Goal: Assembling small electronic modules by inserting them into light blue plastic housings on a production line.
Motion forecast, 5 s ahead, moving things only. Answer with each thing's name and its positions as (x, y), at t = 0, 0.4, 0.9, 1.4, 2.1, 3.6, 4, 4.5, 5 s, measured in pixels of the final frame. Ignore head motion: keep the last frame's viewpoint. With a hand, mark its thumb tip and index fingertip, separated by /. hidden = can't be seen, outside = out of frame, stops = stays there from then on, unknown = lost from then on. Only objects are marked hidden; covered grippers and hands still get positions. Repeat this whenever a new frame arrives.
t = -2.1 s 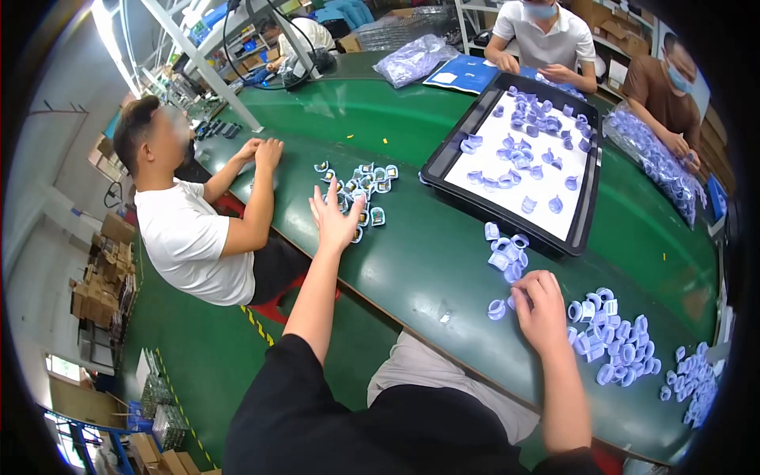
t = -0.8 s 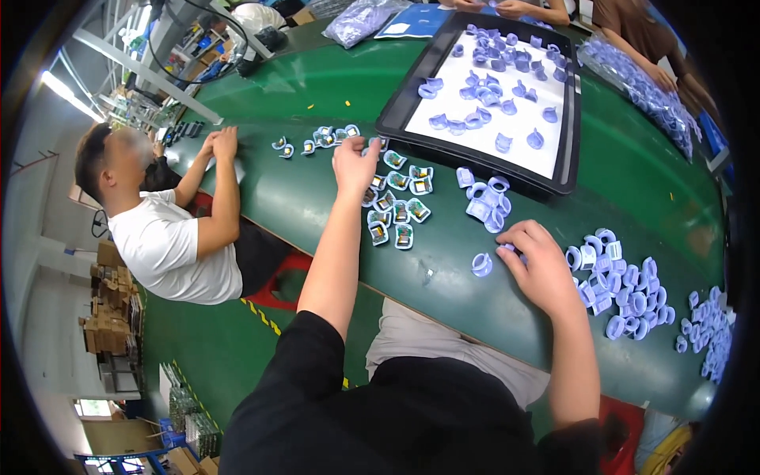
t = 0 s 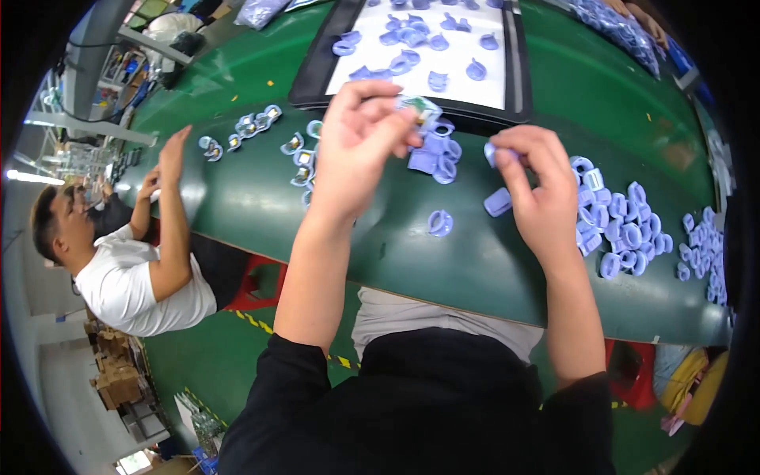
light blue shell with circuit board: (418, 112) (508, 149) (507, 154) (515, 166) (515, 161) (519, 169) (525, 171) (520, 164) (514, 174)
light blue ring-shaped housing cover: (493, 153) (558, 122) (549, 139) (551, 143) (538, 151) (528, 168) (528, 171) (523, 163) (517, 175)
left hand: (410, 113)/(396, 87) (507, 151)/(513, 133) (492, 144)/(507, 131) (495, 150)/(517, 140) (491, 148)/(517, 135) (504, 163)/(512, 151) (515, 169)/(516, 154) (507, 166)/(521, 146) (507, 175)/(524, 155)
right hand: (498, 160)/(496, 148) (559, 135)/(562, 111) (556, 142)/(558, 114) (561, 146)/(554, 114) (551, 157)/(537, 126) (537, 161)/(509, 147) (541, 156)/(519, 152) (533, 154)/(514, 127) (526, 164)/(511, 150)

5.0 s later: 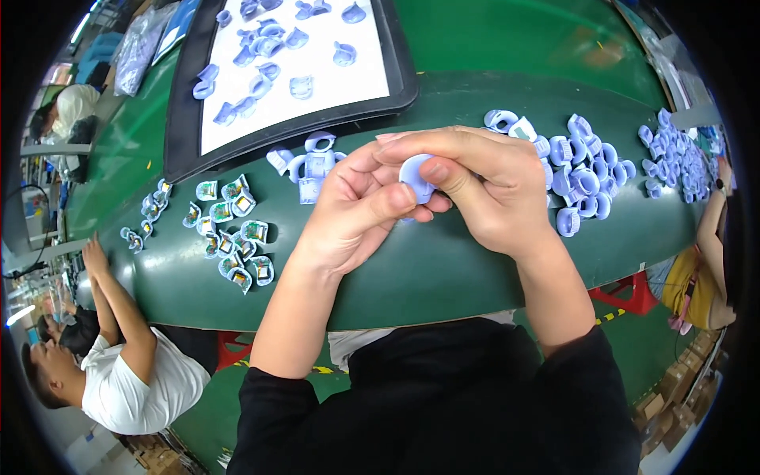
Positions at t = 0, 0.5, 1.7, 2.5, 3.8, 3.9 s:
light blue shell with circuit board: (413, 178) (421, 165) (454, 138) (517, 129) (620, 171) (617, 167)
light blue ring-shaped housing cover: (417, 178) (423, 168) (454, 138) (517, 129) (620, 171) (617, 167)
left hand: (403, 187)/(422, 145) (395, 174)/(421, 154) (435, 153)/(449, 143) (462, 173)/(470, 182) (521, 230)/(537, 160) (526, 226)/(538, 156)
right hand: (425, 160)/(400, 151) (422, 170)/(411, 127) (466, 130)/(444, 120) (493, 116)/(475, 107) (620, 170)/(626, 161) (618, 169)/(624, 160)

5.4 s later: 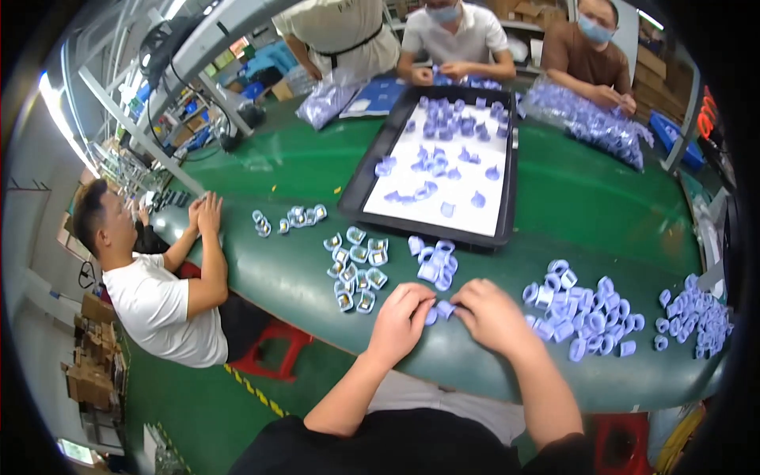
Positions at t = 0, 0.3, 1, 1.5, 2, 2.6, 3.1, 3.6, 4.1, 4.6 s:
light blue shell with circuit board: hidden (378, 282) (391, 277) (444, 245) (476, 266) (492, 266) (494, 271) (493, 270) (490, 266) (498, 276)
light blue ring-shaped housing cover: (445, 309) (445, 309) (457, 304) (494, 265) (524, 248) (525, 253) (516, 260) (498, 268) (494, 267) (502, 276)
left hand: (427, 303)/(428, 297) (387, 285)/(381, 276) (385, 279)/(380, 270) (442, 245)/(439, 226) (473, 263)/(479, 257) (478, 257)/(496, 249) (480, 261)/(499, 251) (480, 260)/(497, 248) (477, 261)/(491, 249) (484, 276)/(491, 263)
right hand: (459, 315)/(455, 299) (446, 317)/(446, 299) (456, 310)/(457, 298) (495, 264)/(502, 253) (529, 257)/(528, 243) (532, 258)/(532, 238) (525, 262)/(525, 243) (511, 269)/(505, 254) (510, 270)/(510, 247) (500, 274)/(490, 263)

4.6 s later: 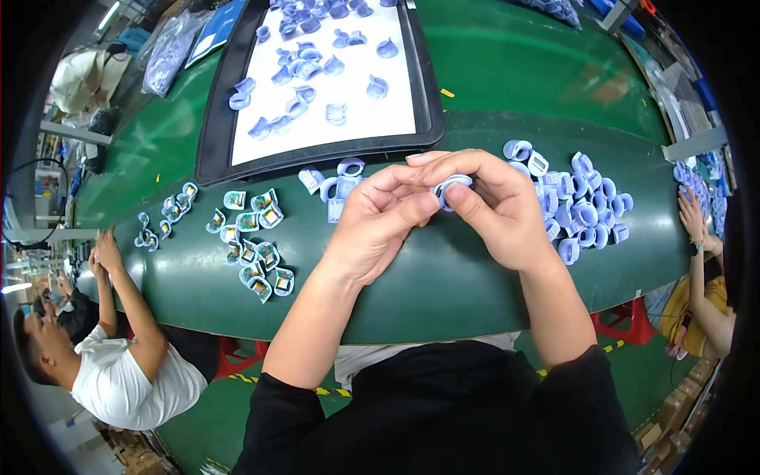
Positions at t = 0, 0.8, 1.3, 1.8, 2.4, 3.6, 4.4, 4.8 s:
light blue shell with circuit board: (448, 192) (441, 190) (434, 181) (423, 185) (407, 178) (467, 161) hidden hidden
light blue ring-shaped housing cover: (454, 190) (444, 189) (436, 183) (425, 186) (408, 179) (467, 161) hidden hidden
pile of assembled light blue housings: (574, 199) (574, 199) (574, 199) (574, 199) (574, 199) (574, 199) (594, 214) (608, 215)
left hand: (426, 197)/(429, 173) (425, 195)/(439, 172) (411, 187)/(438, 173) (403, 188)/(420, 162) (374, 187)/(402, 163) (443, 200)/(451, 203) (444, 215)/(447, 204) (445, 219)/(449, 208)
right hand: (450, 191)/(429, 178) (454, 176)/(428, 155) (468, 177)/(426, 149) (439, 179)/(415, 173) (420, 188)/(399, 169) (455, 176)/(463, 151) (497, 173)/(503, 145) (538, 161)/(550, 140)

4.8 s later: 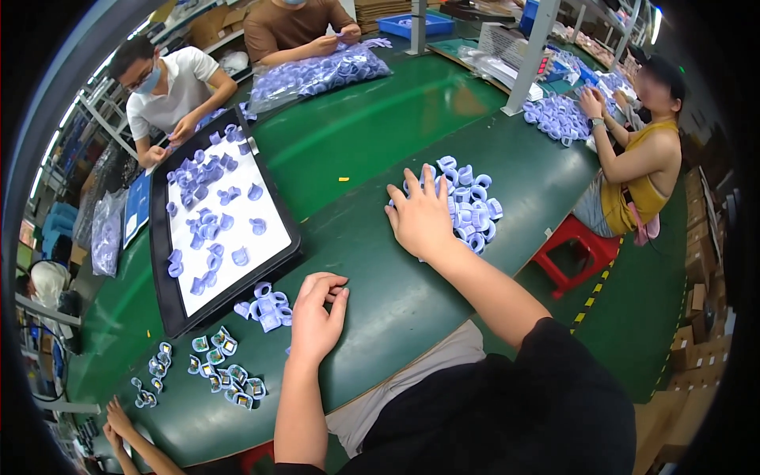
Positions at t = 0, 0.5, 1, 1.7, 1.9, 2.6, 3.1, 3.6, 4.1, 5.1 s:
light blue shell with circuit board: hidden hidden hidden (223, 347) (223, 347) (223, 347) (240, 339) (261, 287) (277, 283) (282, 287)
light blue ring-shaped housing cover: hidden hidden hidden (291, 304) (295, 306) (312, 306) (309, 305) (321, 250) (324, 229) (316, 244)
pile of assembled light blue housings: (461, 205) (481, 193) stops
left hand: (343, 292)/(342, 283) (342, 293)/(342, 285) (347, 287)/(344, 280) (222, 295)/(219, 291) (172, 338)/(171, 338) (232, 346)/(221, 338) (241, 322)/(233, 326) (265, 266)/(254, 259) (288, 271)/(288, 263) (290, 281)/(295, 268)
right hand: (392, 209)/(393, 187) (420, 181)/(428, 165) (375, 215)/(371, 201) (319, 313)/(304, 300) (318, 314)/(310, 300) (317, 297)/(312, 292) (317, 299)/(315, 293) (320, 256)/(324, 250) (331, 244)/(324, 220) (323, 244)/(306, 223)

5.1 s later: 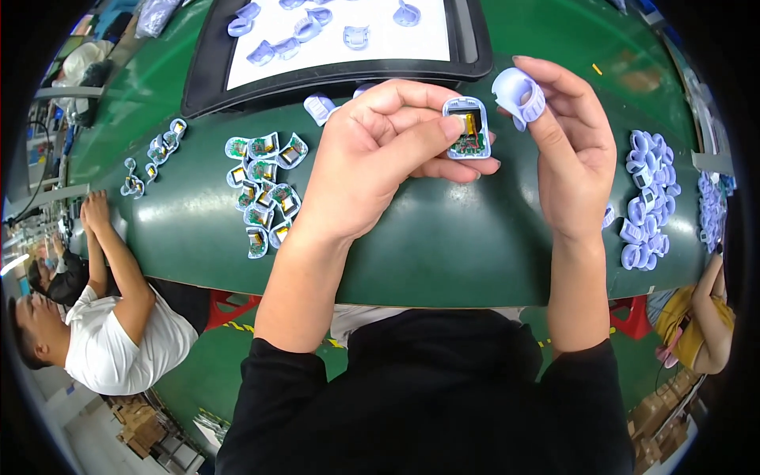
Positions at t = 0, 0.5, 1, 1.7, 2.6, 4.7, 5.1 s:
light blue shell with circuit board: (467, 128) (473, 128) (470, 130) (472, 143) (466, 129) (509, 132) (510, 131)
light blue ring-shaped housing cover: (519, 97) (523, 98) (525, 96) (505, 121) (521, 92) (520, 127) (518, 127)
left hand: (451, 118)/(464, 103) (437, 110)/(468, 93) (447, 117)/(473, 99) (459, 131)/(479, 105) (438, 114)/(463, 89) (498, 142)/(493, 126) (492, 142)/(494, 125)
right hand: (534, 108)/(524, 61) (548, 105)/(530, 62) (544, 106)/(525, 61) (493, 136)/(499, 126) (535, 100)/(523, 66) (509, 130)/(498, 125) (534, 114)/(527, 104)

